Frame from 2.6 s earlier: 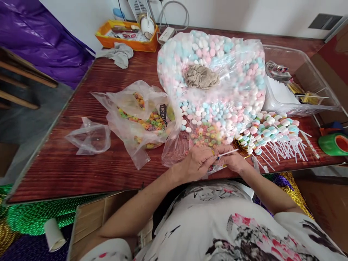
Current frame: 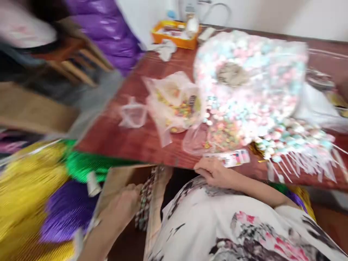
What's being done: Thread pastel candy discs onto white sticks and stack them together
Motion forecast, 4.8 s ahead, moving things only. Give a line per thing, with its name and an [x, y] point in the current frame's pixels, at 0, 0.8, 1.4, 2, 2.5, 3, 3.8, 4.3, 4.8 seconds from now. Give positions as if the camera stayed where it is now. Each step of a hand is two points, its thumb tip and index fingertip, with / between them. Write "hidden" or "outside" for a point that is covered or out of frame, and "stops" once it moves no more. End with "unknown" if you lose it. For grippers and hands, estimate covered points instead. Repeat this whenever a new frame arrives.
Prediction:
pastel candy skewer on white stick: hidden hidden [292, 130] [267, 148] [266, 154] [256, 155] [268, 168] [269, 162] [266, 166]
clear printed candy sleeve: [229, 158] [229, 158] [229, 158] [229, 158] [244, 152] [243, 151] [248, 152] stops
left hand: [145, 184]/[150, 184] [230, 161]/[234, 159] [221, 159]/[223, 160] [226, 158]/[225, 162] [225, 157]/[225, 159] [224, 155]/[222, 158] [226, 158]/[227, 158] stops
right hand: [197, 170]/[192, 172] [279, 144]/[270, 137] [293, 140]/[287, 134] [281, 160]/[279, 156] [299, 159]/[290, 160] [282, 159]/[278, 161] [281, 177]/[276, 174] [277, 170]/[271, 166] [297, 176]/[292, 175]

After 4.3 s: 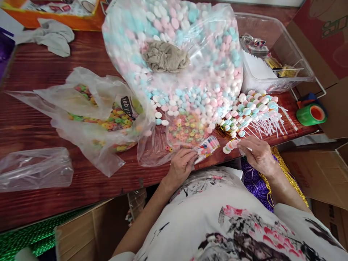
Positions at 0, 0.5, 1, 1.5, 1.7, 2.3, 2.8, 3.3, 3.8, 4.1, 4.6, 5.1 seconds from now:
pastel candy skewer on white stick: [233, 145] [229, 153] [223, 150] [230, 153] [229, 154] [220, 156] [217, 152] [231, 147] [230, 148] [224, 144] [221, 150] [216, 150]
left hand: [196, 157]/[198, 155] [198, 157]/[198, 158] [199, 156]/[199, 159] [199, 156]/[197, 159] [200, 157]/[198, 159] [202, 162]/[204, 164] [202, 160]/[202, 161] [197, 157]/[194, 161] [198, 155]/[197, 157] [197, 156]/[197, 157] [200, 159]/[200, 158] [201, 160]/[202, 155]
right hand: [242, 149]/[235, 148] [255, 152]/[251, 153] [242, 161]/[237, 158] [257, 152]/[251, 152] [252, 149]/[249, 151] [242, 156]/[235, 156] [240, 151]/[236, 152] [257, 142]/[252, 144] [255, 141]/[250, 144] [252, 136]/[247, 139] [244, 144]/[240, 146] [241, 144]/[236, 146]

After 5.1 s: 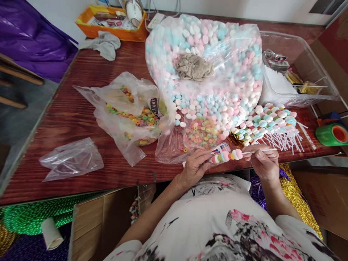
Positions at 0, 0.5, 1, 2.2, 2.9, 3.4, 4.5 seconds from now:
pastel candy skewer on white stick: [231, 156] [231, 158] [224, 149] [219, 151] [213, 150] [218, 153] [217, 154]
clear printed candy sleeve: [217, 152] [220, 153] [213, 154] [210, 155] [210, 156] [207, 163] [209, 156]
left hand: [213, 164]/[215, 159] [220, 165]/[222, 170] [222, 160]/[216, 157] [222, 164]/[214, 158] [223, 168]/[218, 144] [213, 188]/[215, 157] [213, 161]/[208, 158]
right hand: [257, 154]/[251, 155] [252, 152]/[246, 154] [241, 139]/[239, 145] [230, 142]/[232, 149] [225, 141]/[225, 145] [232, 142]/[229, 144] [233, 151]/[231, 151]

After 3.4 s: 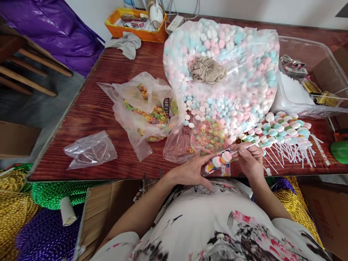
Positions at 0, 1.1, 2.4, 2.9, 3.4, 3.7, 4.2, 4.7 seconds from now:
pastel candy skewer on white stick: [223, 158] [223, 158] [222, 158] [221, 166] [222, 159] [220, 160] [212, 156] [209, 148]
clear printed candy sleeve: [212, 166] [214, 159] [215, 155] [220, 157] [220, 154] [221, 155] [206, 158] [181, 134]
left hand: [215, 191]/[220, 161] [217, 165]/[212, 161] [217, 163]/[209, 158] [221, 172]/[212, 168] [213, 160]/[212, 156] [209, 163]/[212, 158] [211, 169]/[207, 166] [204, 147]/[210, 147]
right hand: [239, 149]/[236, 150] [240, 157]/[237, 158] [244, 164]/[240, 164] [236, 169]/[233, 168] [240, 155]/[241, 163] [237, 155]/[239, 163] [234, 155]/[227, 150] [209, 154]/[206, 161]

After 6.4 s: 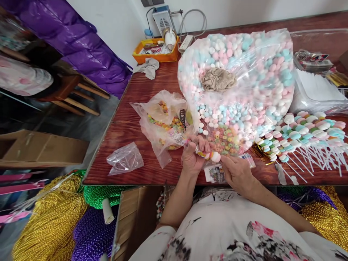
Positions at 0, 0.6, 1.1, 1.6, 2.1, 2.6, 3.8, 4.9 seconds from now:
pastel candy skewer on white stick: [210, 155] [207, 155] [205, 150] [205, 153] [206, 153] [204, 155] [201, 152] [198, 154]
clear printed candy sleeve: [189, 144] [187, 145] [191, 145] [190, 139] [194, 146] [193, 148] [192, 143] [192, 151]
left hand: [193, 142]/[195, 149] [197, 147]/[196, 149] [203, 151]/[206, 147] [194, 137]/[201, 142] [185, 137]/[197, 140] [182, 139]/[197, 148] [196, 152]/[205, 148] [183, 142]/[189, 145]
right hand: [224, 162]/[218, 161] [223, 162]/[219, 162] [219, 159]/[216, 165] [216, 162]/[213, 166] [223, 160]/[218, 158] [220, 165]/[214, 162] [212, 162]/[209, 167] [217, 162]/[211, 160]

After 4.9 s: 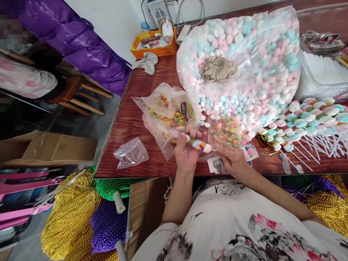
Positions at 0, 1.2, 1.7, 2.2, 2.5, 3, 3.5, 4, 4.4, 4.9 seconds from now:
pastel candy skewer on white stick: [200, 145] [199, 134] [216, 148] [230, 160] [230, 159] [230, 157] [239, 144] [225, 134] [237, 133] [234, 134]
clear printed candy sleeve: [194, 141] [195, 129] [215, 146] [231, 160] [233, 157] [237, 152] [242, 141] [226, 129] [239, 129] [235, 131]
gold twist tie: hidden hidden hidden hidden hidden hidden [267, 135] [262, 123] hidden hidden
left hand: [183, 133]/[190, 136] [208, 137]/[213, 145] [234, 165]/[223, 174] [225, 164]/[225, 167] [224, 159]/[222, 165] [226, 167]/[230, 168] [231, 154]/[225, 159] [222, 148]/[220, 152] [232, 142]/[231, 148] [229, 143]/[233, 146]
right hand: [219, 152]/[213, 151] [219, 152]/[217, 157] [230, 156]/[220, 158] unknown

